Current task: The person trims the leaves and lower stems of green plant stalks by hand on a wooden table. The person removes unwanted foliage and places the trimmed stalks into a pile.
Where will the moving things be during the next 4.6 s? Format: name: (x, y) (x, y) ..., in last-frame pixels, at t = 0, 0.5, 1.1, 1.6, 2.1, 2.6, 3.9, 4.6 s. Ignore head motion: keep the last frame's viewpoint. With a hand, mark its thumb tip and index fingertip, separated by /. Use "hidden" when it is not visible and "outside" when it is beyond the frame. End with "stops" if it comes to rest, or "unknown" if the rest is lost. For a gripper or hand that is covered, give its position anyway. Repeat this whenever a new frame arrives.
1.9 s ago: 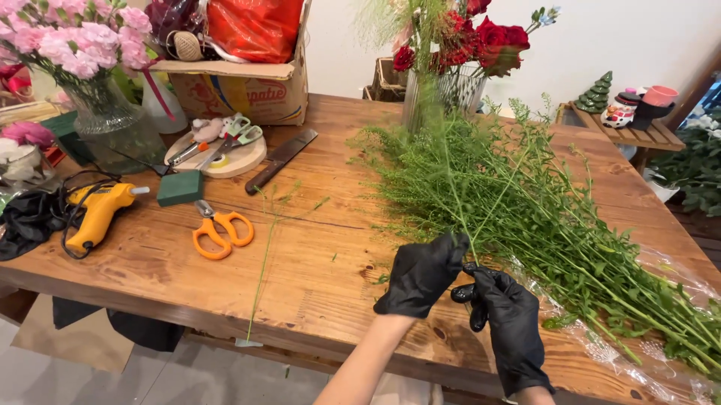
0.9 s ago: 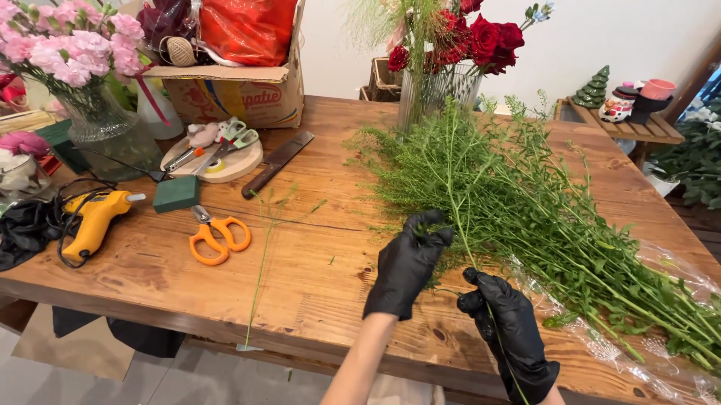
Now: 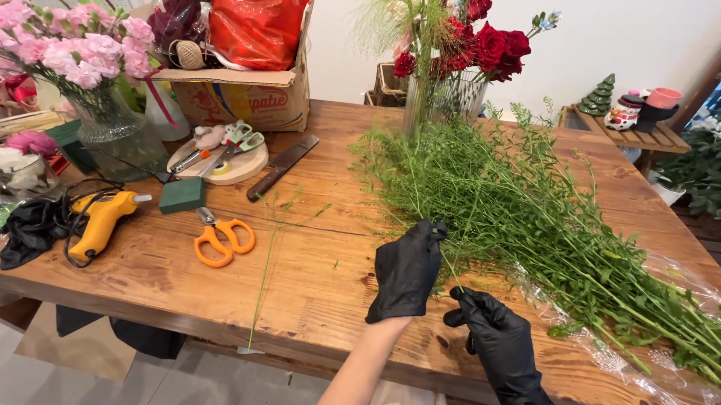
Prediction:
thin branching green stalk: (434, 236) (452, 246) (433, 240) (423, 222) (428, 223) (441, 225) (456, 233) (456, 231)
left hand: (432, 238)/(433, 232) (403, 254)/(413, 225) (404, 203)/(417, 211) (447, 191)/(426, 175) (428, 199)/(421, 213) (415, 179)/(405, 180) (440, 225)/(431, 218) (437, 222)/(424, 226)
right hand: (465, 303)/(455, 291) (501, 318)/(490, 305) (497, 334)/(492, 311) (423, 227)/(418, 213) (428, 231)/(428, 237) (452, 269)/(453, 263) (467, 244)/(475, 233) (437, 247)/(437, 259)

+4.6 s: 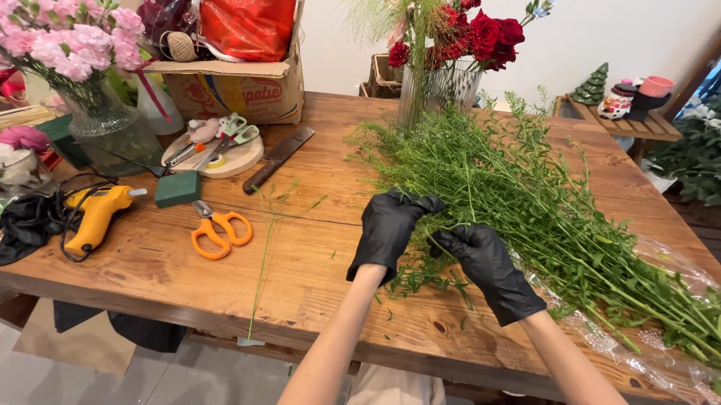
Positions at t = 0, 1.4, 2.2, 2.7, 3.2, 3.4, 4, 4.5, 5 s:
thin branching green stalk: (453, 219) (476, 222) (458, 233) (482, 246) (473, 238) (469, 238) (471, 242) (456, 231) (470, 232)
left hand: (433, 211)/(421, 215) (445, 224)/(444, 224) (441, 224)/(450, 226) (382, 217)/(374, 195) (436, 216)/(455, 221) (441, 214)/(442, 196) (412, 223)/(435, 230) (440, 225)/(436, 197) (388, 193)/(405, 190)
right hand: (434, 236)/(434, 248) (463, 221)/(467, 211) (478, 287)/(470, 285) (512, 277)/(498, 286) (494, 283)/(489, 309) (494, 286)/(492, 314) (498, 287)/(485, 291) (486, 294)/(484, 287) (504, 294)/(495, 292)

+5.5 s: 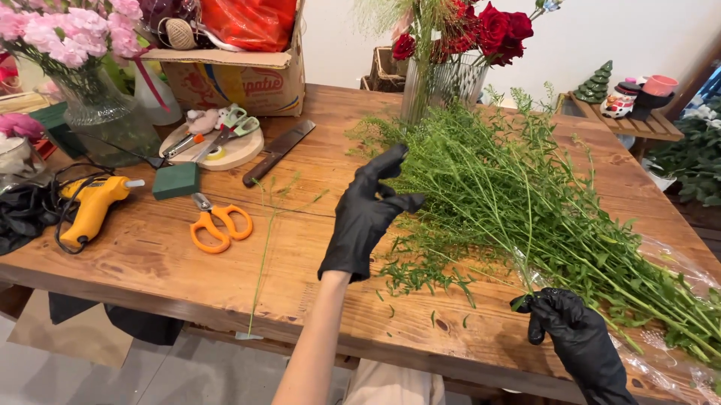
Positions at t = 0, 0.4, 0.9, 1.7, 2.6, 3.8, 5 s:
thin branching green stalk: (498, 231) (495, 236) (489, 239) (471, 241) (482, 241) (501, 238) (442, 207)
left hand: (416, 198)/(403, 152) (428, 194)/(418, 172) (401, 194)/(398, 196) (408, 200)/(392, 197) (403, 196)/(414, 176) (441, 180)/(445, 176) (419, 282)/(426, 282)
right hand: (540, 301)/(530, 323) (536, 306)/(531, 334) (538, 308)/(522, 314) (530, 313)/(518, 311) (541, 316)/(527, 307) (553, 305)/(545, 335) (440, 192)/(425, 203)

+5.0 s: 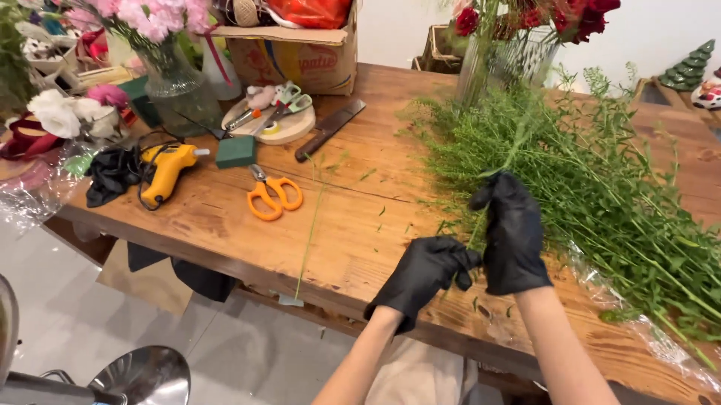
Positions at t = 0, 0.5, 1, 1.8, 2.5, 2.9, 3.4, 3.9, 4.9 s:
thin branching green stalk: (496, 191) (487, 187) (323, 195) (317, 189) stops
leafy green stalk: hidden hidden hidden hidden (643, 235) (663, 224) outside (453, 192) (366, 171)
left hand: (466, 263)/(473, 264) (457, 252)/(460, 244) (305, 256)/(301, 243) (387, 230)/(379, 214) (429, 255)/(422, 222) (430, 256)/(422, 222) (436, 219)/(432, 201) (492, 201)/(483, 201) (343, 151)/(358, 174)
right hand: (498, 173)/(481, 183) (496, 174)/(478, 177) (546, 250)/(540, 235) (706, 303)/(705, 286) (643, 276)/(637, 266) outside outside (508, 231)/(524, 190) (584, 266)/(579, 251)

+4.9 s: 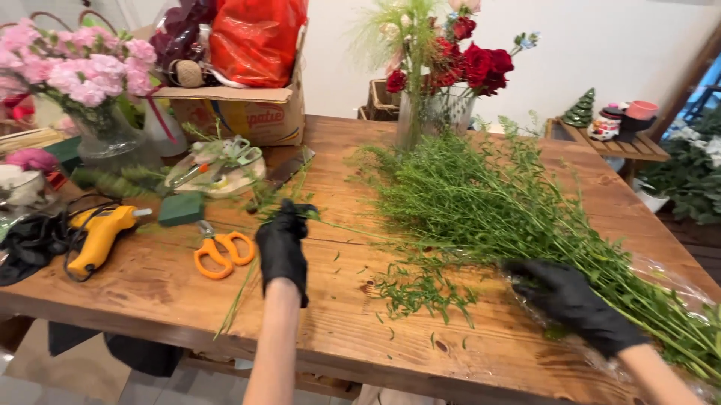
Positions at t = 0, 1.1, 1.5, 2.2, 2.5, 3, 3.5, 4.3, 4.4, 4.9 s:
leafy green stalk: (310, 217) (382, 283) (379, 273) (385, 262) (419, 247) (442, 242) (410, 245) (416, 246) (417, 245) (428, 243)
left hand: (286, 200)/(302, 221) (331, 254)/(349, 253) (344, 251)/(341, 239) (325, 241)/(326, 234) (316, 227)/(317, 216) (368, 221)/(373, 224) (367, 233)/(364, 230) (346, 215)/(345, 206) (343, 214)/(343, 205) (374, 262)/(367, 236)
right hand: (514, 286)/(510, 273) (465, 336)/(450, 322) (353, 282)/(348, 265) (395, 282)/(398, 278) (432, 260)/(426, 248) (436, 274)/(429, 248) (387, 252)/(394, 229) (402, 270)/(414, 270) (405, 268)/(417, 268) (439, 246)/(433, 238)

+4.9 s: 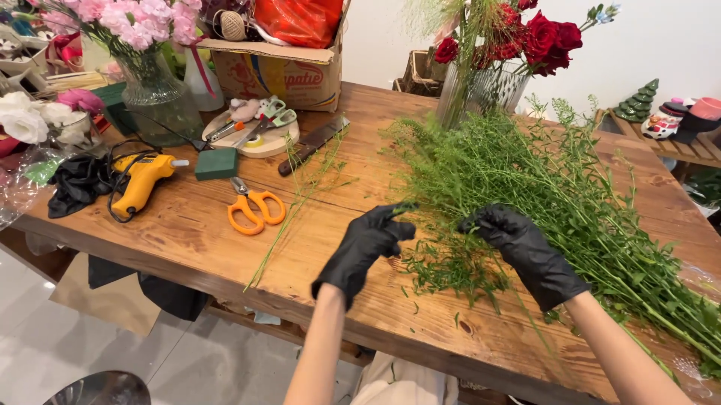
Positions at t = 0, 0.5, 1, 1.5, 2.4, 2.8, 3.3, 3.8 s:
leafy green stalk: (467, 223) (455, 224) (442, 227) (464, 228) (453, 240) (433, 228) (442, 229) (460, 225)
left hand: (415, 235)/(408, 208) (420, 229)/(425, 221) (434, 213)/(433, 219) (404, 199)/(410, 200) (424, 206)/(421, 209) (426, 214)/(415, 208) (415, 212)/(409, 223) (366, 191)/(366, 175)
right hand: (480, 227)/(473, 218) (453, 234)/(456, 226) (444, 236)/(448, 244) (478, 261)/(476, 251) (474, 261)/(475, 233) (421, 236)/(424, 229) (436, 260)/(437, 253) (450, 252)/(448, 235)

